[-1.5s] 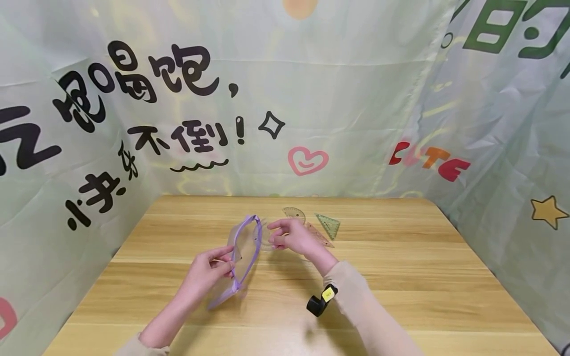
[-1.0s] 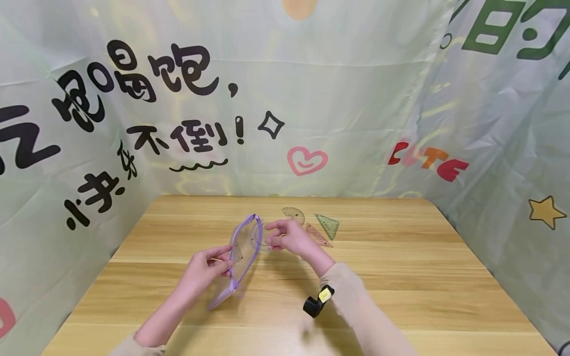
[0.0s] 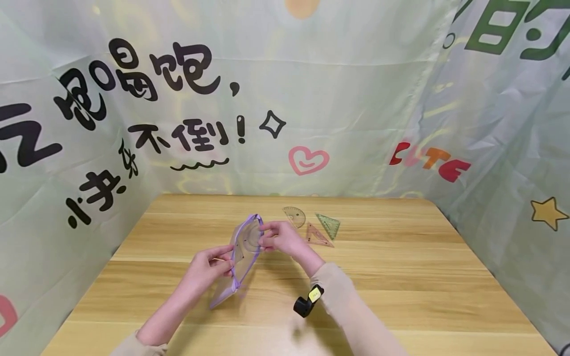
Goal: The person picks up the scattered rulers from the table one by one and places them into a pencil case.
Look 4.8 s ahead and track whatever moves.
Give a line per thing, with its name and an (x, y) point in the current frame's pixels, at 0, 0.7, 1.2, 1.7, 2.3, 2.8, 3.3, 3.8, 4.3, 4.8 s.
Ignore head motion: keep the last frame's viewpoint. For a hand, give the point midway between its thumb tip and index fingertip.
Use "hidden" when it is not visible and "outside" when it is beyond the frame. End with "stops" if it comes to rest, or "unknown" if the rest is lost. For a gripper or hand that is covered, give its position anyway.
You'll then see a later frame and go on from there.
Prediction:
right hand: (263, 237) (258, 237) (257, 238) (262, 237) (266, 237) (271, 237) (279, 240) (286, 245) (299, 247) (311, 252)

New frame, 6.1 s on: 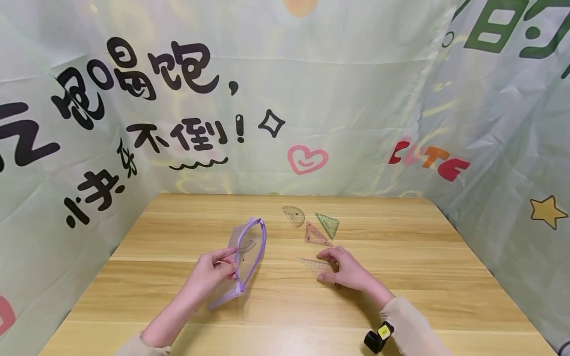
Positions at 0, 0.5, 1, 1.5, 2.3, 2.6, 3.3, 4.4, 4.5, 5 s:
clear triangle ruler: (323, 268) (323, 268) (323, 268) (324, 268) (323, 267) (323, 266) (320, 266) (313, 266) (312, 265) (306, 259)
right hand: (323, 269) (326, 271) (330, 273) (332, 272) (327, 272) (326, 269) (329, 268) (324, 265) (324, 265) (320, 257)

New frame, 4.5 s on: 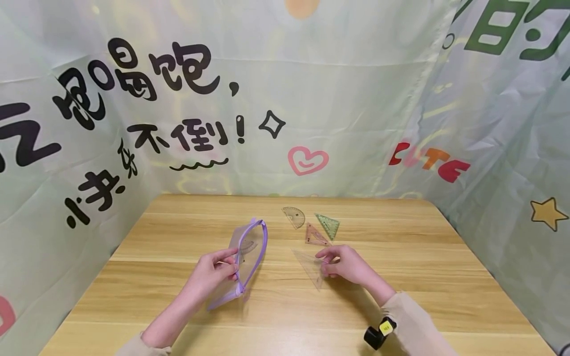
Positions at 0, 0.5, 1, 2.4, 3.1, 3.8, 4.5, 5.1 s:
clear triangle ruler: (313, 266) (306, 260) (300, 253) (284, 246) (277, 245) (266, 245) (258, 247) (253, 250)
right hand: (324, 266) (321, 258) (314, 251) (293, 245) (285, 244) (277, 243) (268, 245) (263, 247)

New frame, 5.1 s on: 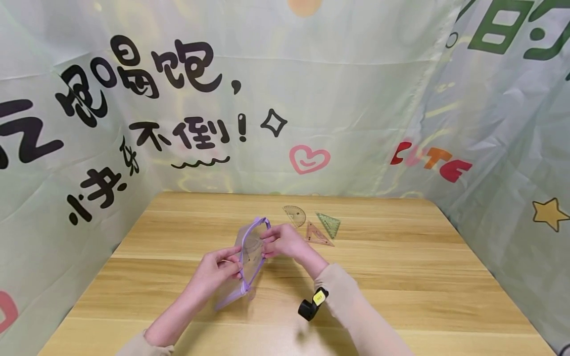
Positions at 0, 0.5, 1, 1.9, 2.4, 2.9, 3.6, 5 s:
right hand: (265, 245) (265, 246) (264, 247) (269, 245) (273, 243) (278, 240) (289, 235) (310, 220)

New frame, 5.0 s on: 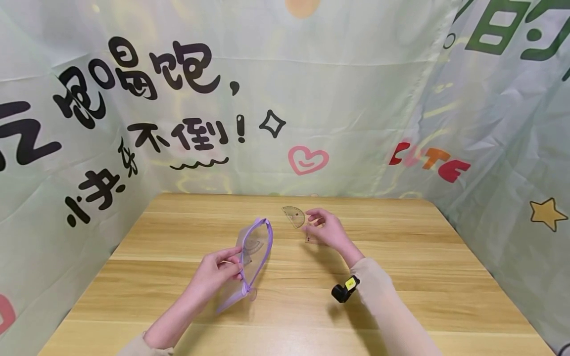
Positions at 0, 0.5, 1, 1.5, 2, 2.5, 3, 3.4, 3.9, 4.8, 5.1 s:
right hand: (309, 221) (313, 222) (317, 227) (318, 233) (319, 237) stops

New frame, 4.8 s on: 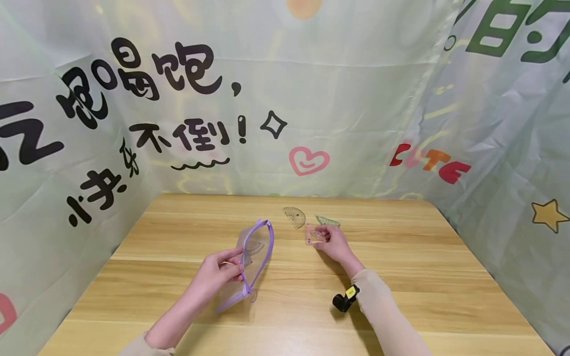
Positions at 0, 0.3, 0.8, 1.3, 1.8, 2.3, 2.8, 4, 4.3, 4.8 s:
pink triangle ruler: (313, 235) (312, 234) (309, 235) (305, 237) (302, 238) (300, 238) (297, 236) (288, 235) (284, 237) (278, 240)
right hand: (321, 238) (321, 239) (320, 238) (316, 239) (315, 240) (312, 240) (308, 237) (299, 239) (296, 241) (290, 244)

